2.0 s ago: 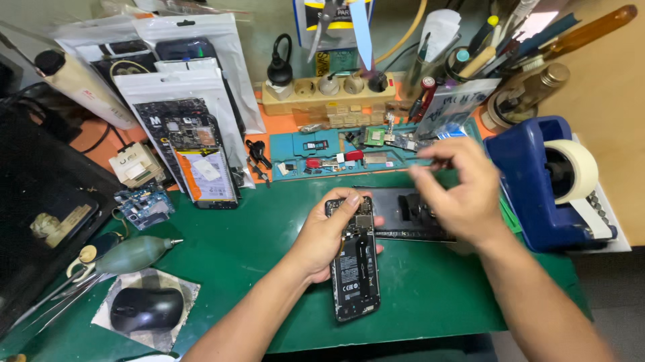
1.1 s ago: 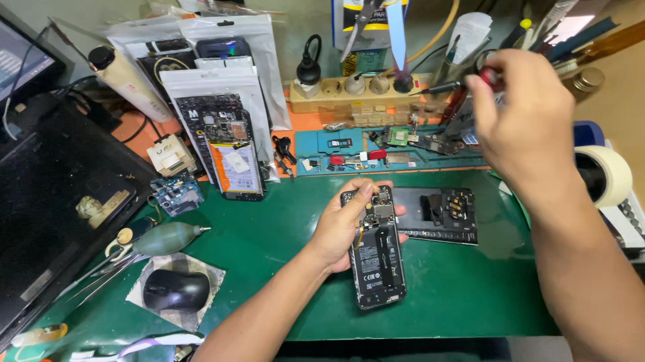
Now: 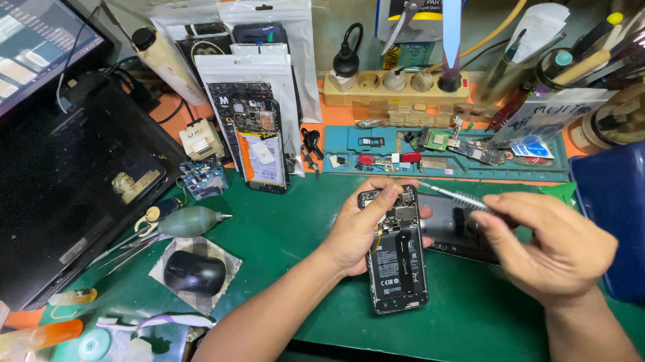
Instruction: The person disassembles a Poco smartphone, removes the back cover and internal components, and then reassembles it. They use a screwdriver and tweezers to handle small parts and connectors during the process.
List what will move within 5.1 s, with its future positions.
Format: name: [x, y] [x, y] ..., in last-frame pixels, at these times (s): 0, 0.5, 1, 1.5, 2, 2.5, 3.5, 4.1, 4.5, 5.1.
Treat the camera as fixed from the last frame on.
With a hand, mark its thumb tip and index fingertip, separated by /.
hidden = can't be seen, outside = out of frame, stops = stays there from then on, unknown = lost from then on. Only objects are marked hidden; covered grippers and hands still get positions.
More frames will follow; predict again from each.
precision screwdriver with red cap: [468, 201] [448, 215] [444, 211] [441, 216] [438, 215] [444, 223] [436, 215] [432, 214] [440, 211] [476, 191]
left hand: [395, 190]/[397, 197] [395, 192]/[399, 197] [394, 190]/[399, 191] [392, 212]/[402, 178] [403, 210]/[413, 184] [401, 225]/[418, 196] [400, 219]/[413, 190] [396, 220]/[412, 189] [399, 219]/[413, 189] [333, 176]/[390, 177]
right hand: [479, 209]/[493, 202] [455, 228]/[467, 220] [452, 224]/[465, 213] [446, 226]/[456, 219] [444, 225]/[452, 219] [454, 245]/[459, 217] [434, 227]/[479, 233] [434, 224]/[462, 229] [447, 217]/[455, 208] [486, 196]/[489, 191]

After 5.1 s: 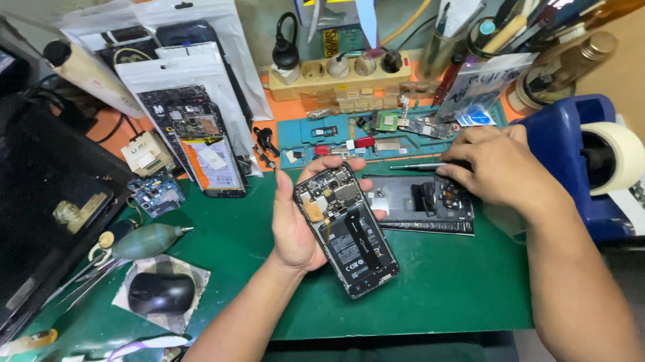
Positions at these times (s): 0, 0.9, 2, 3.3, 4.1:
opened smartphone with exposed battery: [347, 230] [322, 222] [353, 224] [347, 221] [356, 235]
rear camera module: [453, 198] [453, 198] [451, 191] [391, 189] [388, 189]
left hand: [280, 172]/[339, 165] [253, 190]/[306, 165] [293, 171]/[351, 166] [288, 171]/[346, 163] [306, 174]/[364, 173]
right hand: [441, 170]/[443, 164] [342, 288]/[326, 222] [458, 191]/[456, 177] [403, 200]/[399, 171] [429, 190]/[431, 188]

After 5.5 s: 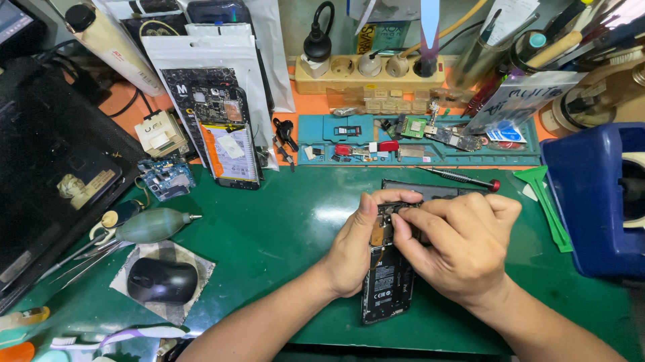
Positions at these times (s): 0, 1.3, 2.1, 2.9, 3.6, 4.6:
opened smartphone with exposed battery: [389, 262] [387, 263] [387, 265] [386, 279] [379, 266] [334, 214]
left hand: [368, 196]/[417, 200] [362, 189]/[416, 197] [396, 212]/[425, 203] [391, 214]/[423, 233] [354, 179]/[422, 203] [263, 138]/[353, 135]
right hand: [397, 212]/[405, 219] [404, 230]/[400, 214] [452, 211]/[442, 175] [414, 226]/[413, 217] [424, 250]/[402, 214] [440, 186]/[441, 180]

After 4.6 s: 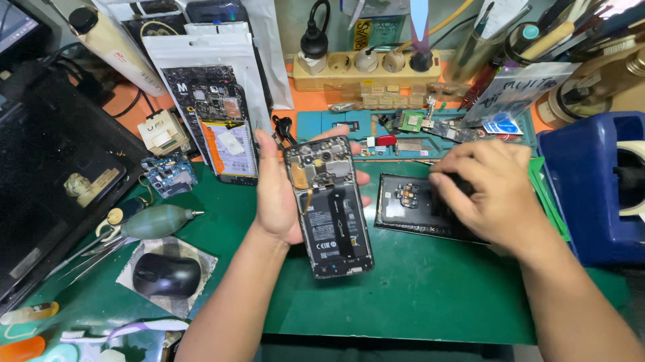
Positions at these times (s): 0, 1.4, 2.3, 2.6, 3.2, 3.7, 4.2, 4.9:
opened smartphone with exposed battery: [330, 207] [377, 251] [382, 262] [381, 259] [381, 258] [381, 257] [370, 239] [367, 238]
rear camera module: [406, 194] [416, 195] [394, 214] [392, 218] [390, 216] [384, 208] [364, 192] [364, 193]
left hand: [258, 134]/[347, 129] [353, 170]/[412, 186] [391, 226]/[411, 183] [387, 219]/[407, 179] [388, 224]/[408, 177] [383, 215]/[404, 171] [364, 196]/[380, 154] [363, 195]/[382, 157]
right hand: [434, 178]/[435, 173] [430, 209]/[443, 180] [404, 211]/[401, 202] [402, 231]/[401, 205] [401, 227]/[404, 206] [399, 214]/[398, 185] [382, 238]/[375, 212] [386, 240]/[365, 216]

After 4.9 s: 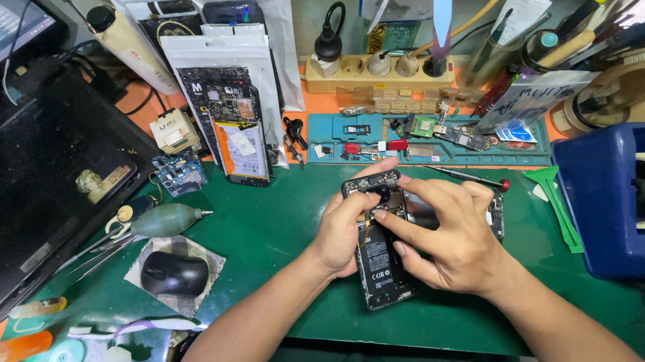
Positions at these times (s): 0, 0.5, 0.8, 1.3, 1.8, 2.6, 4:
opened smartphone with exposed battery: [379, 240] [379, 244] [385, 246] [379, 242] [379, 242] [392, 248] [371, 221]
rear camera module: [377, 195] [378, 199] [385, 201] [379, 197] [380, 196] [389, 214] [356, 188]
left hand: [376, 197]/[396, 160] [379, 200]/[397, 165] [382, 201]/[406, 170] [375, 197]/[395, 164] [375, 191]/[399, 169] [379, 203]/[411, 176] [315, 174]/[365, 145]
right hand: [399, 242]/[378, 218] [407, 238]/[377, 217] [411, 244]/[386, 223] [411, 247]/[384, 215] [405, 250]/[383, 212] [390, 227]/[389, 214] [367, 273]/[362, 218]

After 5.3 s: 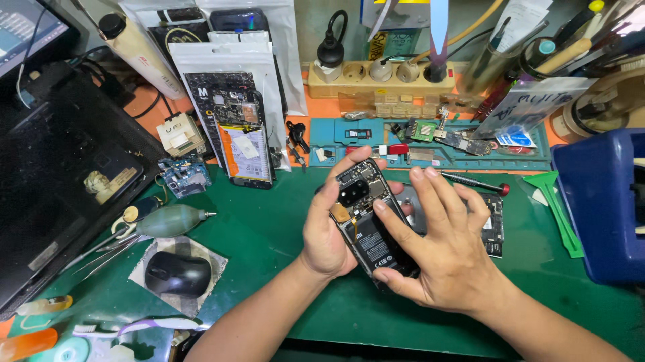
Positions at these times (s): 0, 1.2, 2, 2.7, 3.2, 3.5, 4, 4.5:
opened smartphone with exposed battery: [375, 223] [389, 219] [373, 191] [371, 199] [361, 162] [375, 216] [385, 214] [384, 211]
rear camera module: [354, 192] [365, 175] [351, 154] [354, 158] [353, 153] [361, 177] [373, 183] [376, 184]
metal tweezers with red grip: [114, 252] [114, 252] [114, 252] [67, 275] [293, 210] [534, 179] [494, 179] [494, 183]
left hand: [337, 181]/[368, 153] [380, 177]/[381, 176] [362, 156]/[358, 166] [356, 161]/[355, 162] [348, 176]/[352, 155] [381, 191]/[372, 173] [396, 194]/[380, 178] [397, 194]/[381, 178]
right hand: [375, 273]/[378, 207] [430, 205]/[430, 180] [256, 293]/[275, 286] [72, 261]/[87, 266] [302, 216]/[268, 198] [497, 192]/[498, 166] [469, 186]/[475, 176] [464, 187]/[475, 179]

